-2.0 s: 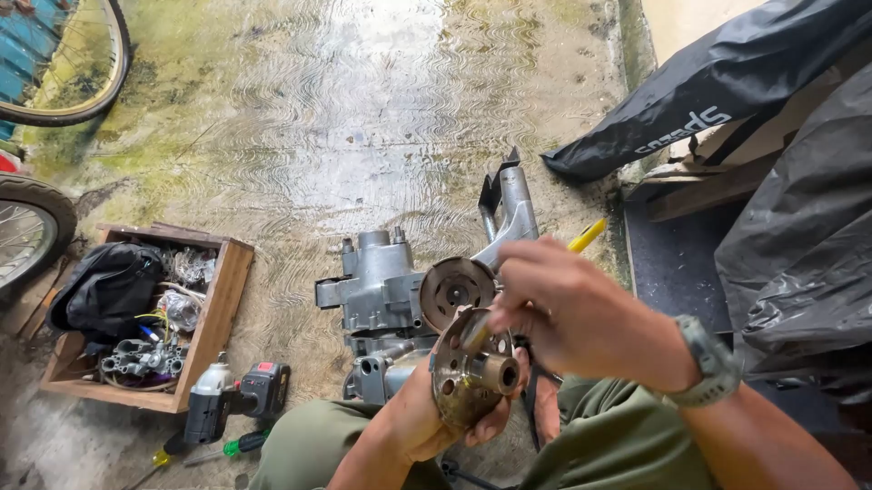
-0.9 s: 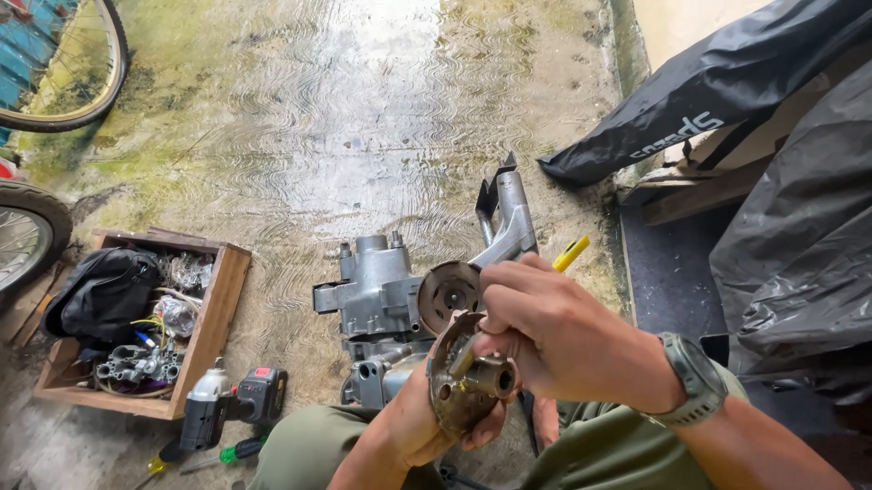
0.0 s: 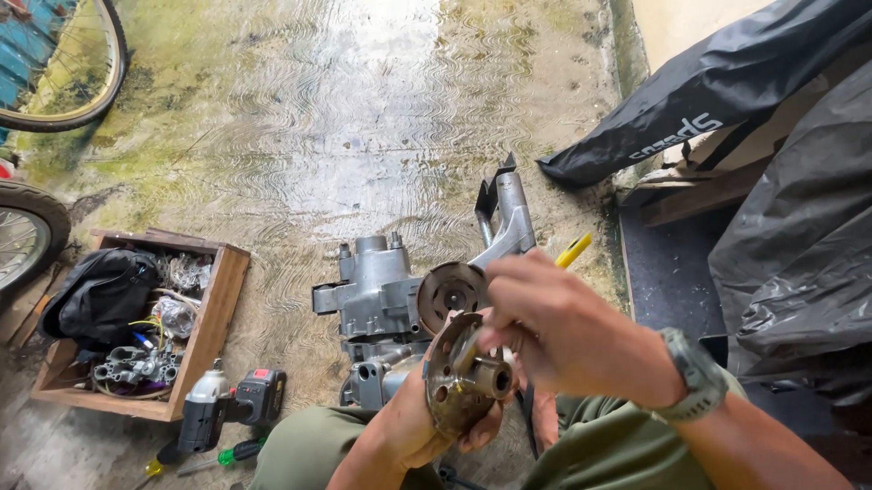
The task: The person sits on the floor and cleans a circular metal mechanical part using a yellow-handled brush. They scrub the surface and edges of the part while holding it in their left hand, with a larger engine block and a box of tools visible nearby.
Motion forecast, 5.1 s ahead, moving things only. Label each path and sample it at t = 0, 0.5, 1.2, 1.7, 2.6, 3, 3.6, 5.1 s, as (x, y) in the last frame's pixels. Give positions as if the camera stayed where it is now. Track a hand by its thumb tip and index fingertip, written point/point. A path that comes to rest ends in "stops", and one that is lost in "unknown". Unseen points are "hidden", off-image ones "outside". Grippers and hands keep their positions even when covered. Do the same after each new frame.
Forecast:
round perforated metal plate with hub: (465, 374) (465, 371) (464, 366) (466, 366) (464, 363) (469, 361) (473, 367) (484, 391)
yellow-handled brush: (523, 301) (519, 307) (522, 301) (521, 302) (526, 289) (518, 301) (532, 283) (536, 290)
left hand: (488, 330)/(516, 381) (444, 318)/(511, 315) (437, 326)/(485, 278) (435, 323)/(481, 279) (431, 320)/(478, 270) (436, 324)/(491, 281) (443, 317)/(524, 385) (519, 358)/(541, 419)
right hand: (493, 316)/(518, 339) (479, 327)/(521, 333) (484, 316)/(525, 326) (484, 320)/(530, 329) (493, 306)/(543, 303) (489, 323)/(529, 330) (500, 302)/(535, 317) (487, 328)/(508, 350)

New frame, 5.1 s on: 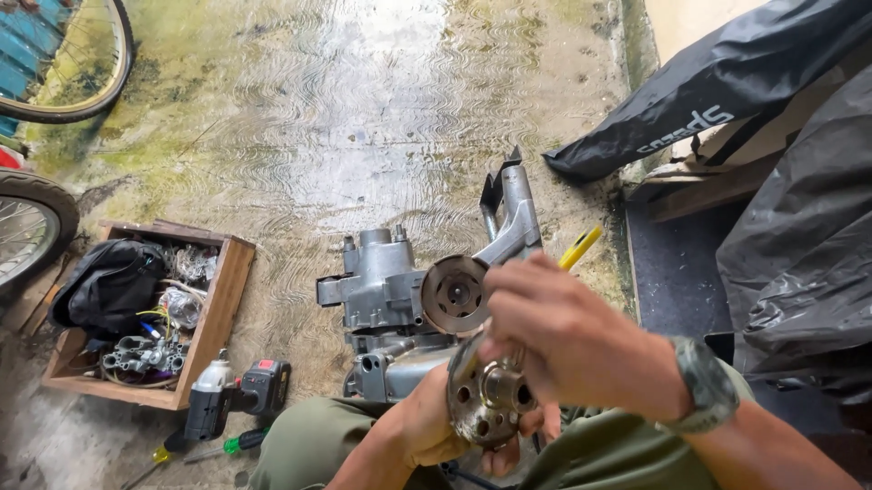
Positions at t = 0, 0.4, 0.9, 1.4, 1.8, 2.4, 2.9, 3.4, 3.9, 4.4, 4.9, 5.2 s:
round perforated metal plate with hub: (486, 389) (488, 389) (492, 387) (492, 387) (492, 386) (489, 388) (480, 371) (482, 360) (478, 362) (474, 355) stops
yellow-handled brush: (541, 289) (534, 296) (541, 291) (539, 289) (537, 286) (576, 248) (564, 257) (539, 286) (541, 291) (567, 262) (558, 267) (555, 259)
left hand: (522, 357)/(544, 418) (522, 352)/(543, 408) (515, 345)/(548, 416) (520, 353)/(550, 420) (519, 348)/(554, 425) (474, 325)/(573, 342) (483, 346)/(542, 302) (493, 319)/(548, 330) (490, 327)/(537, 314) (439, 298)/(523, 298) (423, 303)/(542, 325) (431, 308)/(497, 280)
right hand: (490, 327)/(512, 349) (487, 325)/(525, 338) (507, 310)/(537, 327) (501, 317)/(531, 335) (500, 313)/(531, 329) (537, 263)/(577, 268) (527, 273)/(544, 277) (504, 315)/(515, 317) (501, 326)/(530, 333) (522, 290)/(548, 297) (524, 285)/(532, 279) (529, 275)/(527, 260)

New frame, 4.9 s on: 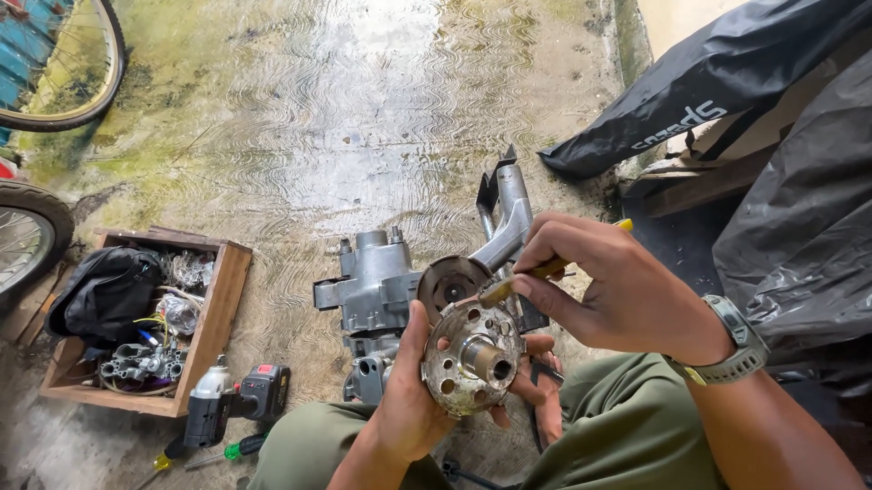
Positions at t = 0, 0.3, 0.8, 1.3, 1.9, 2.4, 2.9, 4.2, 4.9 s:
round perforated metal plate with hub: (471, 357) (471, 352) (469, 348) (469, 349) (468, 350) (467, 351) (467, 352) (475, 339) (464, 337)
yellow-handled brush: (550, 265) (547, 258) (545, 270) (518, 294) (524, 282) (525, 286) (520, 296) (520, 270) (512, 277)
left hand: (418, 304)/(537, 324) (426, 309)/(492, 280) (421, 320)/(479, 277) (429, 321)/(474, 281) (426, 325)/(474, 278) (426, 324)/(473, 279) (430, 324)/(477, 282) (436, 300)/(500, 304) (413, 311)/(468, 317)
right hand: (517, 284)/(526, 278) (522, 274)/(520, 259) (511, 291)/(511, 284) (480, 312)/(511, 320) (490, 302)/(524, 308) (492, 308)/(525, 316) (478, 319)/(511, 328) (493, 278)/(487, 264) (494, 286)/(484, 274)

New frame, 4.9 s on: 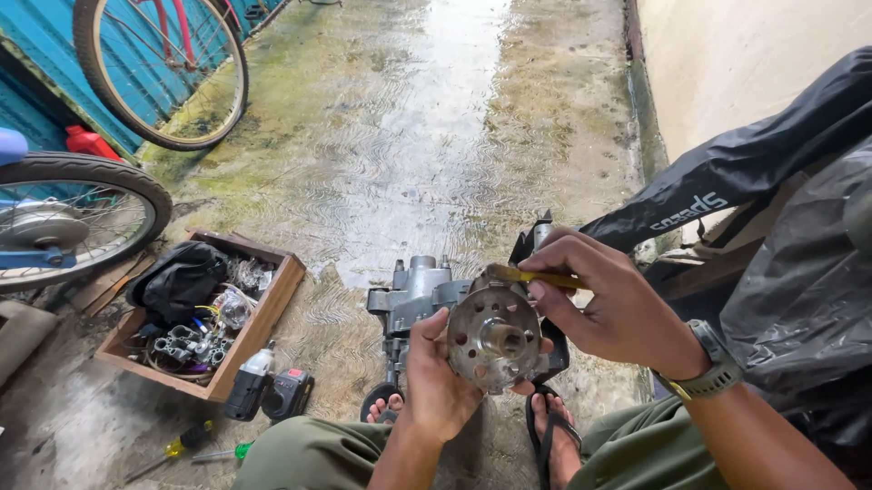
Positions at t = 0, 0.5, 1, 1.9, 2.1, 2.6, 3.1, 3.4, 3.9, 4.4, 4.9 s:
round perforated metal plate with hub: (493, 338) (485, 352) (483, 349) (484, 359) (485, 362) (487, 362) (487, 362) (490, 363) stops
yellow-handled brush: (552, 279) (546, 289) (548, 285) (541, 291) (543, 292) (535, 313) (535, 313) (538, 312) (569, 278) (549, 285) (551, 278)
left hand: (443, 310)/(498, 318) (439, 316)/(509, 287) (447, 313)/(495, 279) (450, 323)/(501, 287) (451, 324)/(505, 291) (452, 324)/(518, 329) (453, 325)/(518, 324) (457, 324)/(527, 322) (435, 315)/(527, 295) (451, 321)/(537, 321) (457, 322)/(548, 330)
right hand: (533, 287)/(523, 275) (530, 308)/(514, 295) (526, 304)/(525, 305) (506, 331)/(527, 330) (507, 333)/(530, 332) (501, 349)/(527, 352) (501, 354)/(527, 359) (502, 357)/(530, 358) (540, 302)/(546, 298) (518, 323)/(521, 325) (526, 309)/(525, 309)

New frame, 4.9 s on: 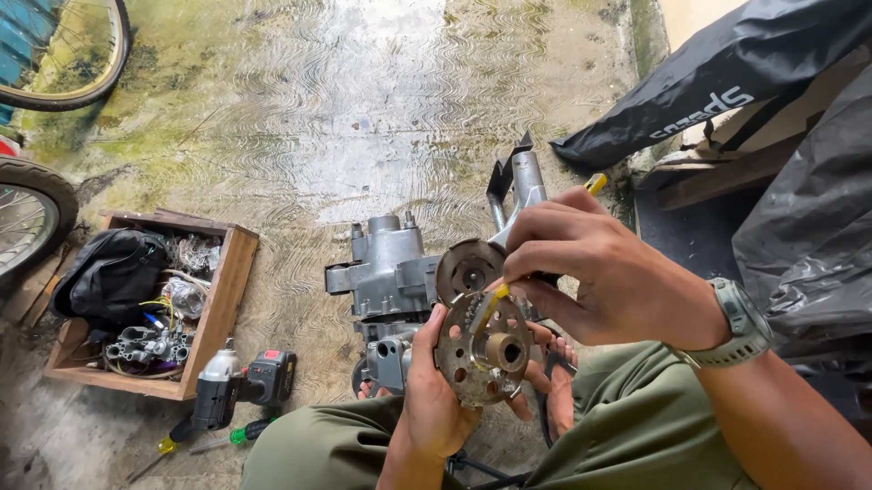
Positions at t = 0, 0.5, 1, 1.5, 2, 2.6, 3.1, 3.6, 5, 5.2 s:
yellow-handled brush: (535, 256) (523, 277) (517, 298) (539, 261) (534, 267) (532, 260) (526, 277) (526, 284) (530, 272) (522, 280)
left hand: (444, 304)/(536, 310) (443, 308)/(528, 326) (448, 305)/(540, 341) (443, 305)/(526, 290) (441, 302)/(534, 325) (456, 312)/(541, 331) (447, 310)/(529, 322) (449, 309)/(525, 319) (454, 312)/(538, 324) (454, 315)/(534, 340)
right hand: (511, 287)/(510, 288) (499, 319)/(500, 318) (496, 328)/(496, 335) (517, 300)/(514, 301) (509, 311)/(502, 303) (504, 290)/(504, 289) (503, 301)/(507, 312) (493, 312)/(495, 322) (498, 293)/(503, 294) (494, 296)/(491, 294)

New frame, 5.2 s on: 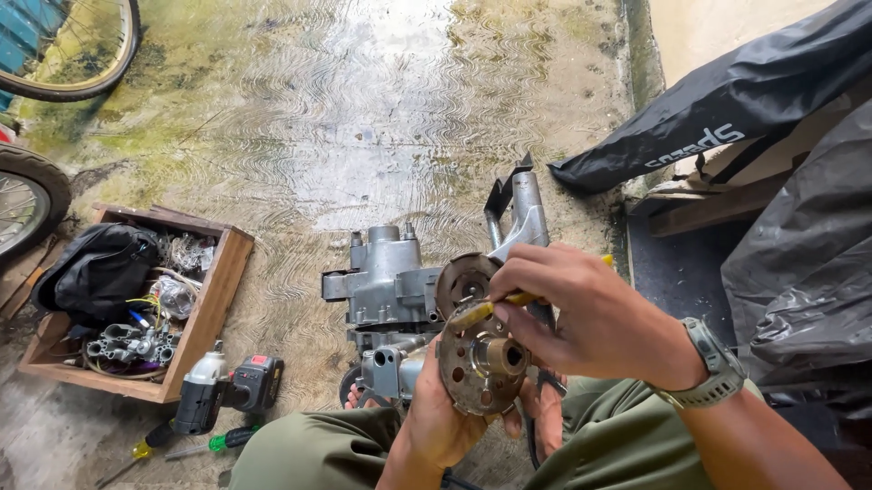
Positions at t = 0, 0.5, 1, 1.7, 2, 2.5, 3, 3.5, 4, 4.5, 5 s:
yellow-handled brush: (526, 294) (534, 288) (533, 285) (536, 279) (537, 283) (537, 279) (529, 290) (536, 283) (537, 283) (532, 290) (541, 280)
left hand: (454, 326)/(532, 355) (462, 328)/(540, 350) (463, 325)/(549, 360) (477, 326)/(549, 364) (472, 326)/(551, 364) (474, 328)/(547, 360) (465, 327)/(549, 363) (468, 325)/(548, 357) (473, 323)/(551, 345) (478, 322)/(557, 365) (476, 327)/(551, 362)
right hand: (498, 308)/(495, 307) (504, 312)/(502, 304) (503, 309)/(500, 306) (538, 291)/(521, 314) (534, 290)/(518, 314) (522, 293)/(508, 310) (515, 304)/(503, 317) (541, 295)/(516, 313) (561, 306)/(520, 319) (546, 307)/(511, 324) (539, 293)/(523, 316)

